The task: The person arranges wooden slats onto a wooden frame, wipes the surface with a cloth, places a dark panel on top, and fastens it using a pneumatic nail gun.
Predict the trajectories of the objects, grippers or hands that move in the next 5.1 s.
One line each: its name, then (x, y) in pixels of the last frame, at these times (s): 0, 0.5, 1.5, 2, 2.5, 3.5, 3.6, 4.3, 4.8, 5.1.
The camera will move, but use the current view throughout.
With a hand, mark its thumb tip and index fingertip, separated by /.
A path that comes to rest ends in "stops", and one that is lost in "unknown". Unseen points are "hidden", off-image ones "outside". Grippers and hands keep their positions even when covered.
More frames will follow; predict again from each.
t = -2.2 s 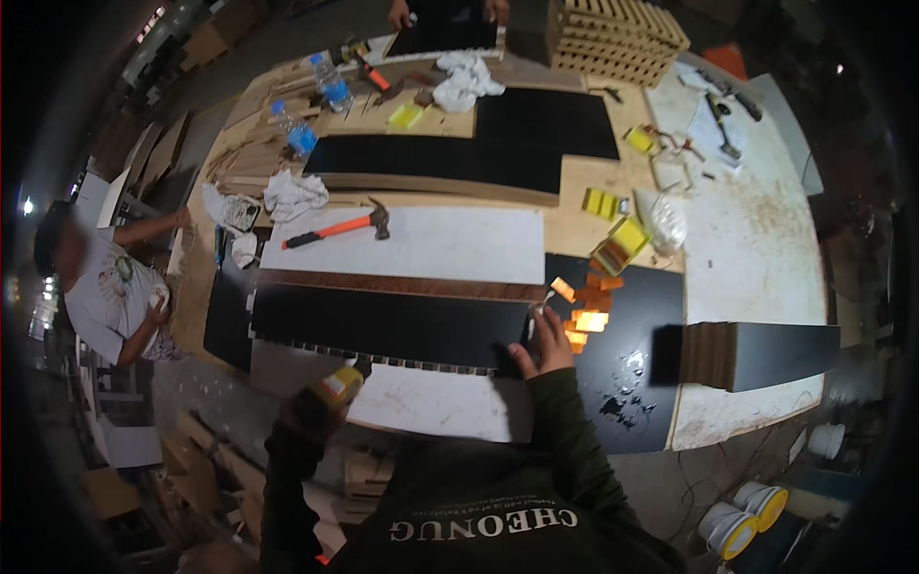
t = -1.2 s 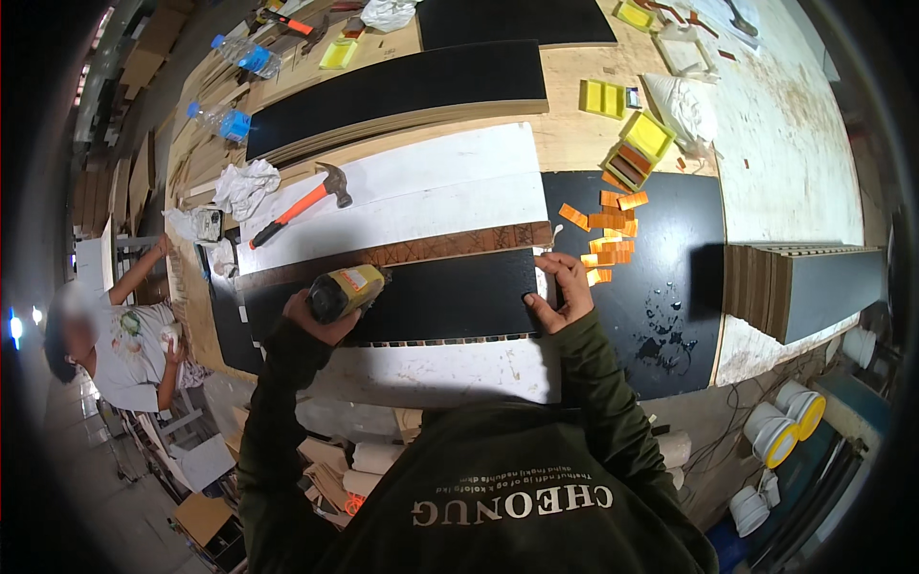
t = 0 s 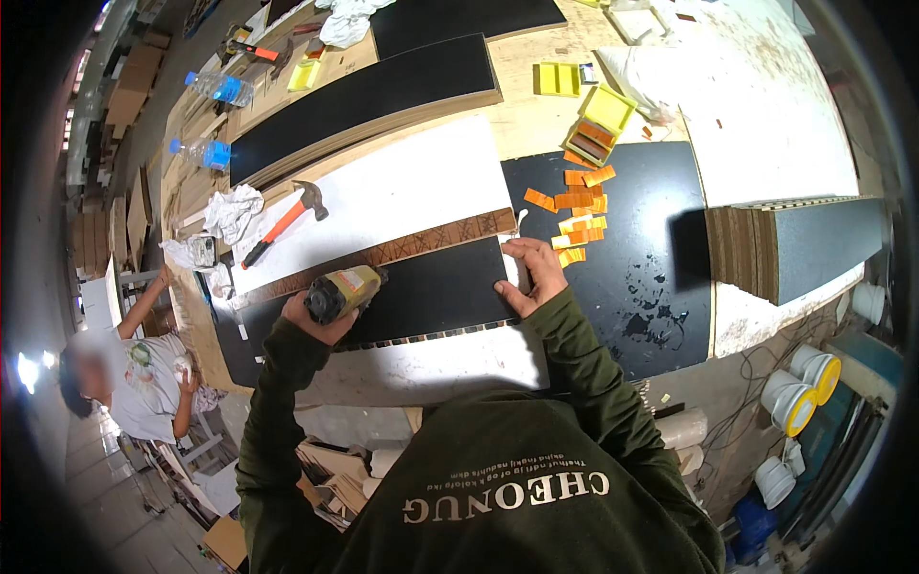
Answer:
yellow pneumatic nail gun: (343, 293) (358, 297) (378, 281) (392, 275) (403, 268) (436, 256) (438, 257) (334, 337) (347, 335) (326, 347)
left hand: (349, 318)/(328, 278) (366, 320)/(352, 302) (384, 306)/(373, 282) (401, 306)/(385, 279) (408, 298)/(393, 269) (444, 287)/(429, 257) (446, 284)/(431, 252) (359, 375)/(352, 342) (367, 340)/(355, 303) (316, 389)/(291, 351)
right hand: (504, 286)/(510, 250) (505, 292)/(510, 258) (499, 287)/(507, 251) (498, 288)/(506, 252) (497, 287)/(505, 251) (492, 287)/(502, 251) (492, 288)/(504, 251) (394, 384)/(396, 350) (315, 413)/(305, 394) (333, 353)/(333, 355)

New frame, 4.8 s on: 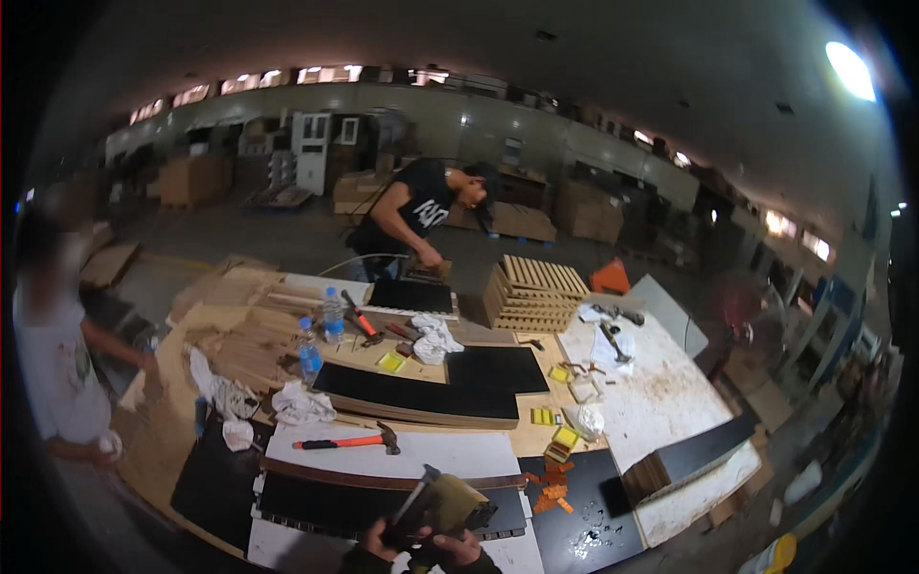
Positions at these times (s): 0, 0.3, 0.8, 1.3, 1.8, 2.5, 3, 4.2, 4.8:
yellow pneumatic nail gun: (438, 508) (389, 524) (357, 511) (320, 520) (208, 535) (229, 495) (231, 492) (242, 495) (253, 498)
left hand: (414, 533)/(407, 510) (349, 557)/(328, 522) (223, 521)/(233, 502) (267, 532)/(242, 492) (208, 554)/(207, 539) (233, 508)/(234, 500) (234, 504)/(235, 496) (242, 505)/(241, 500) (255, 510)/(250, 503)
right hand: (436, 530)/(427, 519) (396, 529)/(384, 534) (372, 522)/(369, 533) (325, 531)/(323, 547) (336, 537)/(351, 507) (443, 519)/(456, 487) unknown

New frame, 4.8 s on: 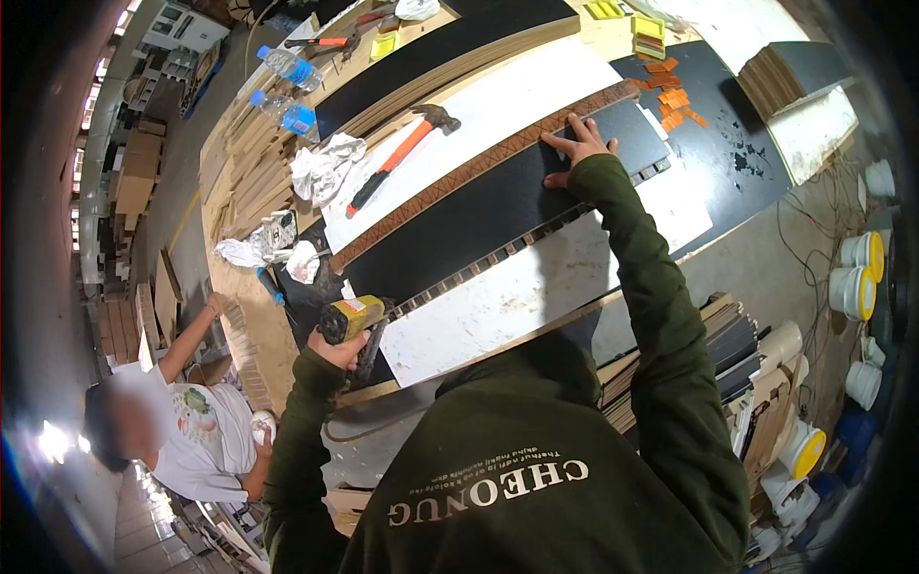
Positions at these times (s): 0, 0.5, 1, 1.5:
yellow pneumatic nail gun: (355, 321) (363, 311) (370, 305) (377, 300)
left hand: (365, 335)/(358, 330) (375, 325)/(371, 319) (382, 321)/(379, 314) (389, 315)/(382, 307)
right hand: (551, 189)/(546, 137) (633, 152)/(650, 127) (641, 145)/(644, 126) (637, 145)/(642, 126)

